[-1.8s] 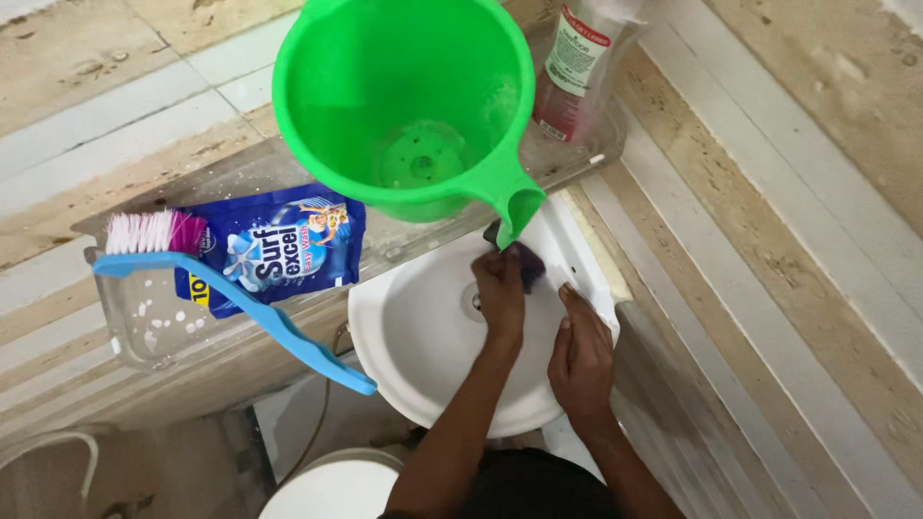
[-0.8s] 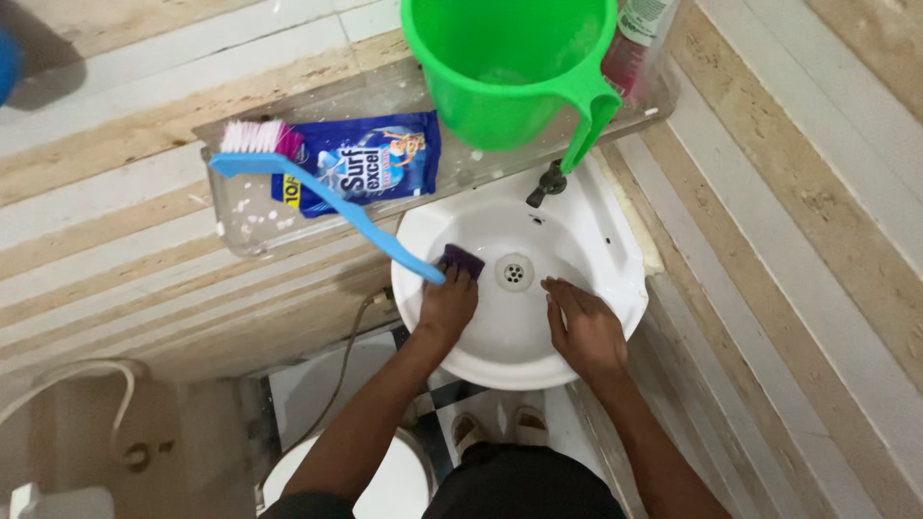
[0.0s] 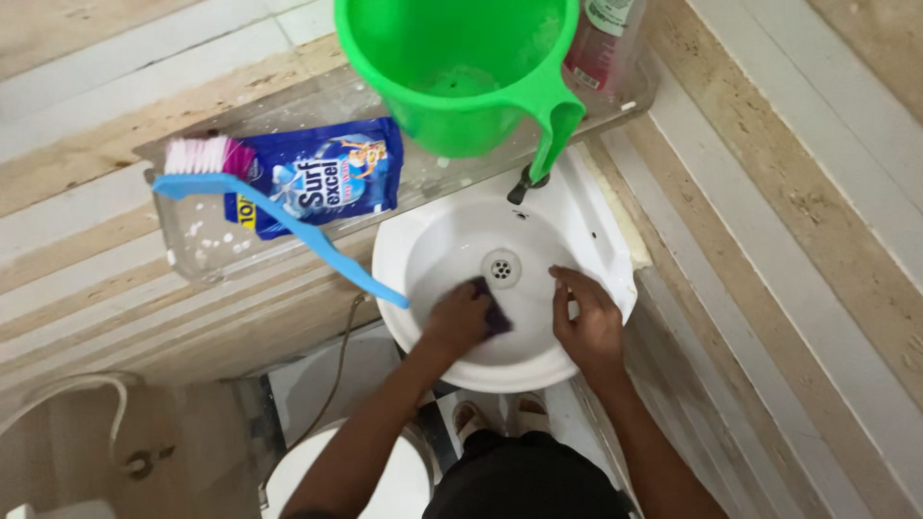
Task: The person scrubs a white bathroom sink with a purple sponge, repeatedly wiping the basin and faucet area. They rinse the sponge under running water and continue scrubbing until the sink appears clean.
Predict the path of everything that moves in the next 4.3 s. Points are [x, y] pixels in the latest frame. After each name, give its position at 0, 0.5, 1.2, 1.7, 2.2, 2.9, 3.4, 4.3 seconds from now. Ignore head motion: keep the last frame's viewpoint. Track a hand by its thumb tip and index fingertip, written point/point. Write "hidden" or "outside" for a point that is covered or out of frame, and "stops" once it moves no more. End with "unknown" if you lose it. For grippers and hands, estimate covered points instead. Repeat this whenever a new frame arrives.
purple sponge: [487, 308] [542, 264] [535, 263] [522, 338] [471, 337] [442, 221] [431, 217] [408, 266]
left hand: [483, 325]/[485, 305] [565, 292]/[556, 266] [559, 294]/[550, 264] [514, 357]/[522, 350] [467, 364]/[474, 341] [436, 268]/[442, 234] [426, 251]/[428, 215] [417, 288]/[403, 263]
right hand: [562, 285]/[557, 269] [572, 285]/[571, 271] [572, 280]/[570, 269] [571, 279]/[568, 266] [548, 291]/[544, 281] [494, 312]/[489, 296] [503, 309]/[494, 296] [505, 306]/[499, 294]

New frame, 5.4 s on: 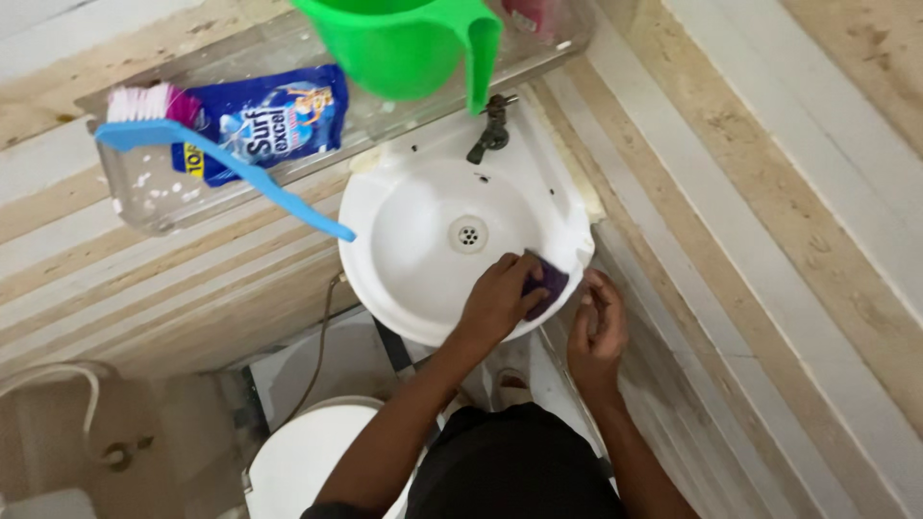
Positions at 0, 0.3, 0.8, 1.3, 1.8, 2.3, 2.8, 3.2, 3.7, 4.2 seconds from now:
purple sponge: [544, 284] [546, 242] [554, 244] [493, 326] [466, 326] [386, 299] [493, 318] [543, 257] [500, 195] [516, 195]
left hand: [546, 294]/[536, 273] [560, 253]/[550, 231] [561, 289]/[577, 260] [485, 360]/[501, 329] [478, 360]/[481, 328] [422, 343]/[409, 313] [515, 363]/[513, 319] [564, 302]/[557, 261] [542, 223]/[508, 186] [548, 229]/[536, 193]
right hand: [587, 300]/[591, 277] [592, 298]/[599, 272] [595, 290]/[595, 265] [531, 312]/[528, 282] [509, 306]/[526, 271] [492, 302]/[486, 280] [565, 298]/[561, 277] [589, 286]/[582, 261] [562, 245]/[551, 211] [560, 229]/[557, 208]

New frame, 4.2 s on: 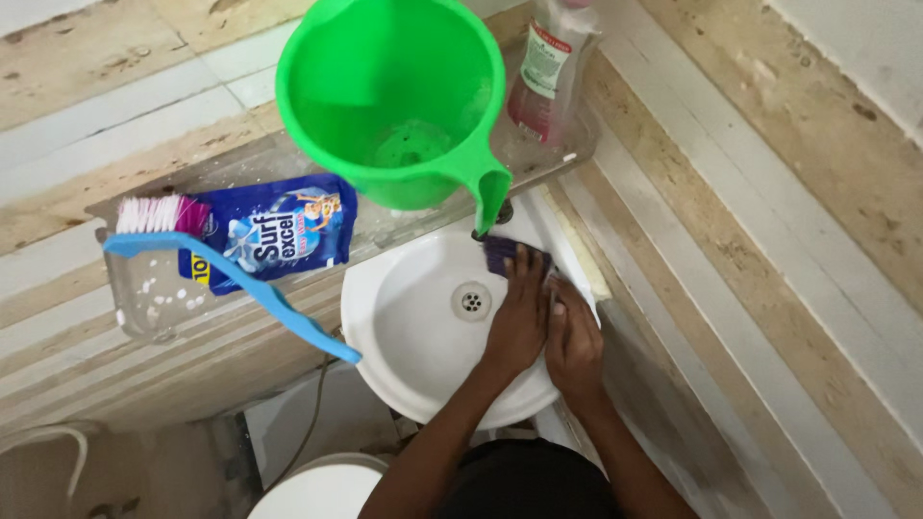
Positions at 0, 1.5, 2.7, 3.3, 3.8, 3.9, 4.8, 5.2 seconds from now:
purple sponge: [515, 258] [374, 294] [478, 252] [480, 248] [516, 262] [506, 252] [543, 309] [531, 297]
left hand: [547, 294]/[535, 256] [388, 333]/[378, 300] [470, 279]/[483, 242] [477, 272]/[480, 234] [521, 296]/[525, 255] [517, 281]/[516, 244] [547, 329]/[538, 294] [532, 315]/[526, 275]
right hand: [559, 304]/[557, 281] [479, 354]/[474, 339] [500, 340]/[513, 311] [503, 343]/[510, 317] [522, 334]/[534, 306] [524, 333]/[528, 306] [553, 329]/[564, 301] [548, 323]/[548, 297]

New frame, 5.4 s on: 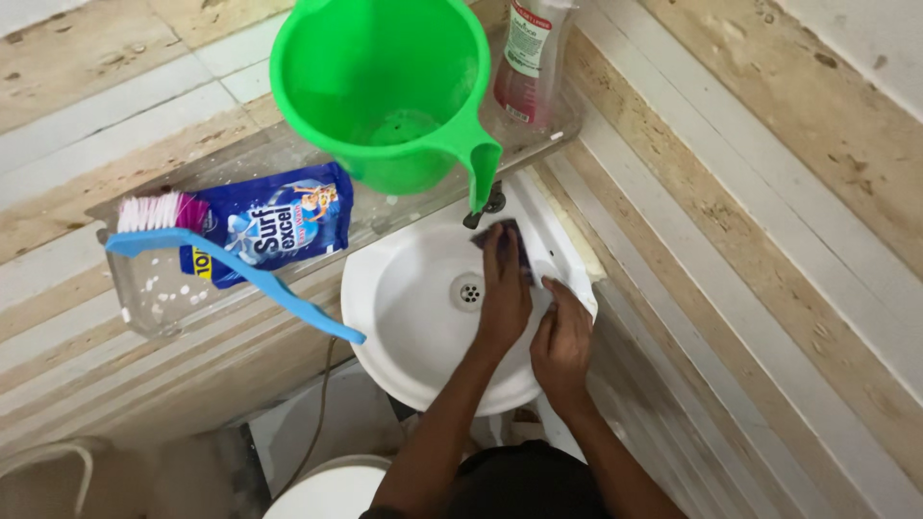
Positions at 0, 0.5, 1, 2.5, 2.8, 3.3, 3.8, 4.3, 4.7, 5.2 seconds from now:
purple sponge: [503, 248] [498, 243] [535, 325] [528, 324] [524, 287] [464, 250] [450, 246] [527, 299] [507, 315] [428, 302]
left hand: [519, 272]/[511, 230] [512, 277]/[511, 228] [531, 345]/[539, 305] [526, 337]/[528, 320] [535, 298]/[519, 279] [460, 243]/[458, 253] [443, 237]/[446, 244] [536, 299]/[527, 297] [506, 342]/[509, 322] [449, 331]/[439, 309]
right hand: [553, 310]/[551, 282] [556, 303]/[551, 283] [559, 308]/[549, 289] [556, 303]/[553, 285] [556, 303]/[555, 284] [552, 301]/[549, 287] [551, 299]/[548, 286] [556, 300]/[551, 280] [553, 300]/[545, 287] [535, 297]/[534, 290]

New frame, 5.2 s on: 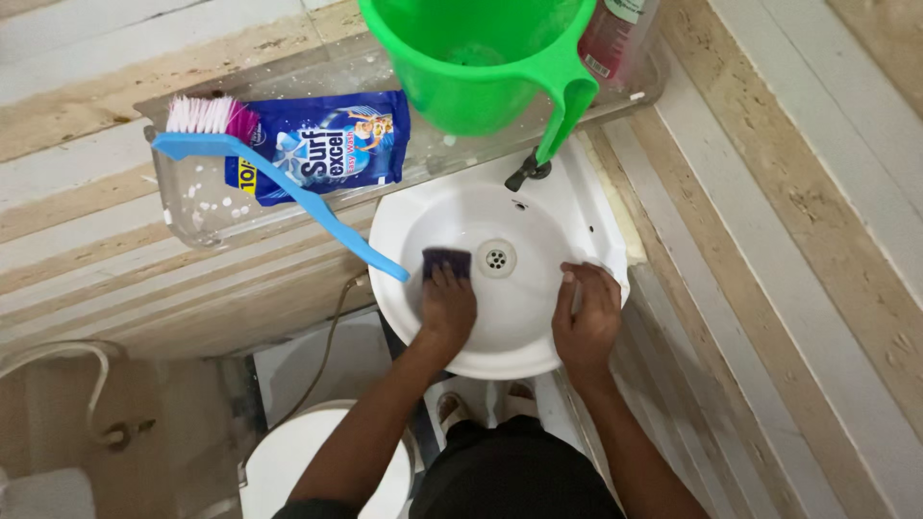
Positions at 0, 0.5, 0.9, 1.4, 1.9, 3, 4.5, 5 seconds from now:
purple sponge: [447, 267] [455, 241] [523, 317] [439, 294] [447, 236] [445, 320] [429, 214] [439, 202]
left hand: [464, 299]/[457, 276] [467, 274]/[460, 252] [530, 326]/[515, 319] [458, 333]/[443, 319] [450, 267]/[458, 243] [434, 337]/[453, 318] [423, 241]/[417, 205] [436, 235]/[429, 193]
right hand: [567, 276]/[566, 268] [557, 276]/[559, 266] [553, 280]/[553, 275] [532, 292]/[537, 287] [533, 291]/[532, 281] [533, 288]/[529, 285] [498, 310]/[506, 280] [499, 303]/[512, 272]

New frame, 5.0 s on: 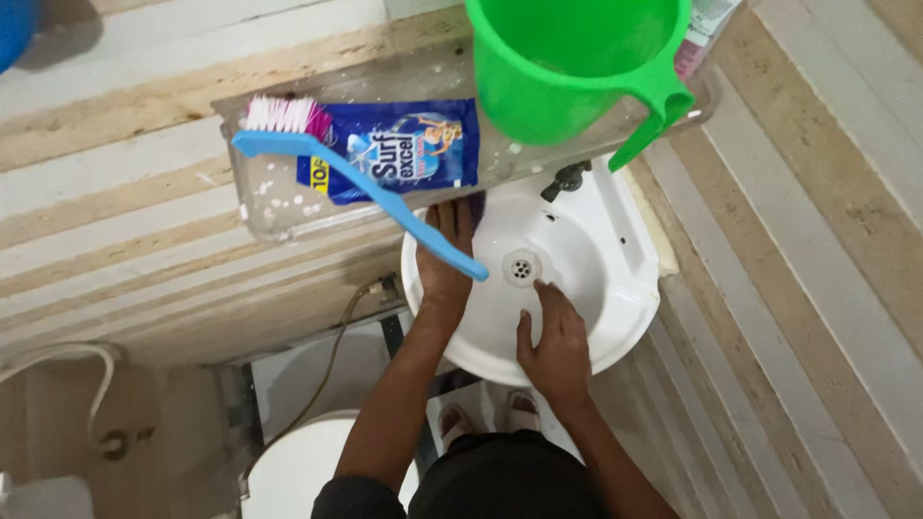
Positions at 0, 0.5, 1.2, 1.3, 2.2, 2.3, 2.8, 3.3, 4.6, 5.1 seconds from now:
purple sponge: [464, 212] [446, 296] [582, 337] [605, 321] [610, 303] [606, 321] [451, 334] [409, 253] [448, 333] [555, 353]
left hand: [459, 244]/[455, 203] [440, 309]/[435, 301] [570, 360]/[568, 350] [596, 352]/[593, 337] [612, 335]/[621, 315] [609, 352]/[618, 327] [482, 367]/[486, 343] [442, 285]/[438, 250] [461, 350]/[455, 339] [555, 387]/[553, 352]
right hand: [527, 314]/[541, 283] [534, 315]/[538, 290] [640, 359]/[645, 331] [647, 358]/[653, 330] [652, 337]/[654, 312] [650, 334]/[653, 312] [534, 325]/[525, 311] [514, 322]/[510, 297] [535, 329]/[524, 305] [625, 362]/[628, 338]

